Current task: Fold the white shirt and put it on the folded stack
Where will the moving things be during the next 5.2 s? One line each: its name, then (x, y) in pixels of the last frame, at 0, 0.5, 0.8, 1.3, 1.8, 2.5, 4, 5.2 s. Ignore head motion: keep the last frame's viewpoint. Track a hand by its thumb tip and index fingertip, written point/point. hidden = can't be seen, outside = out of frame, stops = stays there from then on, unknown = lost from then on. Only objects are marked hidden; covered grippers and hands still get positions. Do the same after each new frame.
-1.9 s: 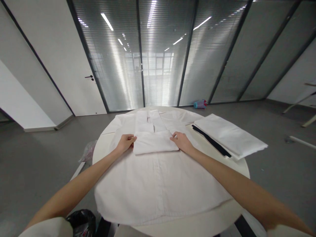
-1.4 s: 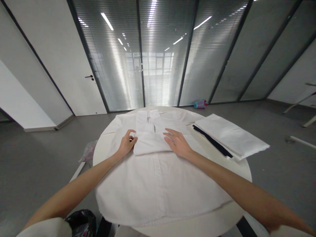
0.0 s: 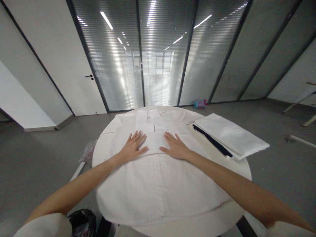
left hand: (147, 148)/(146, 136) (148, 153)/(151, 141) (142, 142)/(142, 134) (136, 137)/(135, 130) (152, 141)/(153, 139) (153, 144)/(153, 137) (154, 147)/(153, 136) unknown
right hand: (159, 148)/(162, 135) (161, 145)/(160, 137) (166, 138)/(165, 132) (169, 132)/(169, 132) (169, 134)/(168, 131) (155, 145)/(158, 135) (158, 141)/(159, 133) (158, 141)/(159, 133)

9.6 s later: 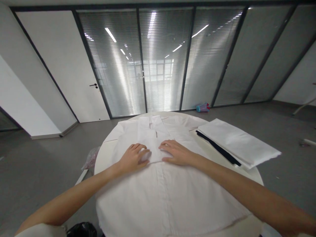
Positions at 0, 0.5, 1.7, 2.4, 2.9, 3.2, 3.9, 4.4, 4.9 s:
white shirt: (156, 139) (157, 140) (155, 138) (145, 151) (145, 154) (144, 155) (145, 166) (145, 161) (133, 96)
left hand: (148, 161)/(150, 151) (143, 157)/(148, 154) (138, 155)/(144, 151) (117, 169)/(109, 155) (144, 199)/(151, 171) (157, 199)/(159, 172) (163, 204)/(163, 177) (160, 191)/(161, 173) (115, 95)/(110, 90)
right hand: (163, 159)/(159, 149) (175, 157)/(173, 155) (174, 145)/(172, 141) (167, 193)/(155, 172) (167, 196)/(155, 176) (159, 168)/(151, 168) unknown

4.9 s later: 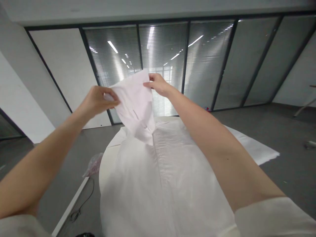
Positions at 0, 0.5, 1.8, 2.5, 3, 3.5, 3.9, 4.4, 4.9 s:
white shirt: (137, 103) (145, 95) (167, 160) stops
left hand: (121, 103)/(117, 99) (108, 50)/(81, 5) (147, 140)/(151, 133) (148, 140)/(151, 141) (152, 138)/(152, 138) (158, 135)/(156, 130) (160, 135)/(156, 129) (163, 139)/(156, 130) (161, 135)/(156, 130)
right hand: (143, 85)/(142, 81) (171, 51)/(171, 40) (174, 135)/(170, 128) (175, 137)/(174, 137) (159, 130)/(159, 127) (160, 132)/(162, 128) (162, 132)/(165, 127) stops

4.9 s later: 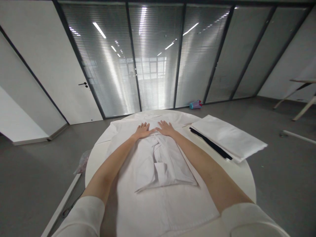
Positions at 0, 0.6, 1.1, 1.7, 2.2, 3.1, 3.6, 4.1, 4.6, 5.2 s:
white shirt: (160, 155) (160, 155) (160, 154) (161, 155) (160, 155) (160, 153) (157, 139) stops
left hand: (154, 130)/(149, 125) (152, 129)/(148, 123) (154, 145)/(157, 139) (153, 149)/(156, 146) (157, 153)/(159, 143) (137, 179)/(148, 175) (142, 132)/(142, 139) (147, 135)/(144, 134) (149, 138)/(150, 132) (140, 130)/(139, 127)
right hand: (156, 128)/(158, 123) (153, 126)/(158, 121) (158, 137)/(157, 137) (158, 146)/(156, 144) (171, 142)/(165, 141) (186, 166)/(178, 168) (168, 134)/(171, 139) (167, 134)/(169, 136) (159, 136)/(159, 130) (167, 127)/(169, 125)

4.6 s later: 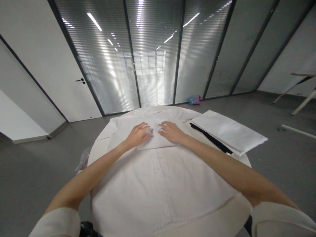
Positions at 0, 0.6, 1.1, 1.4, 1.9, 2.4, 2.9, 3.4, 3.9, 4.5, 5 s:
left hand: (150, 134)/(150, 128) (140, 127)/(139, 124) (144, 128)/(142, 121) (144, 129)/(143, 124) (149, 121)/(149, 118) (152, 125)/(149, 120) (154, 133)/(158, 130) (157, 148)/(159, 135) (154, 148)/(157, 135) (143, 139)/(149, 137) (139, 146)/(149, 133)
right hand: (160, 132)/(160, 126) (167, 123)/(169, 121) (168, 124)/(169, 122) (167, 123)/(169, 121) (155, 120)/(154, 116) (154, 122)/(159, 118) (159, 129)/(156, 127) (161, 143)/(157, 134) (162, 145)/(159, 134) (172, 143)/(164, 137) (173, 137)/(165, 132)

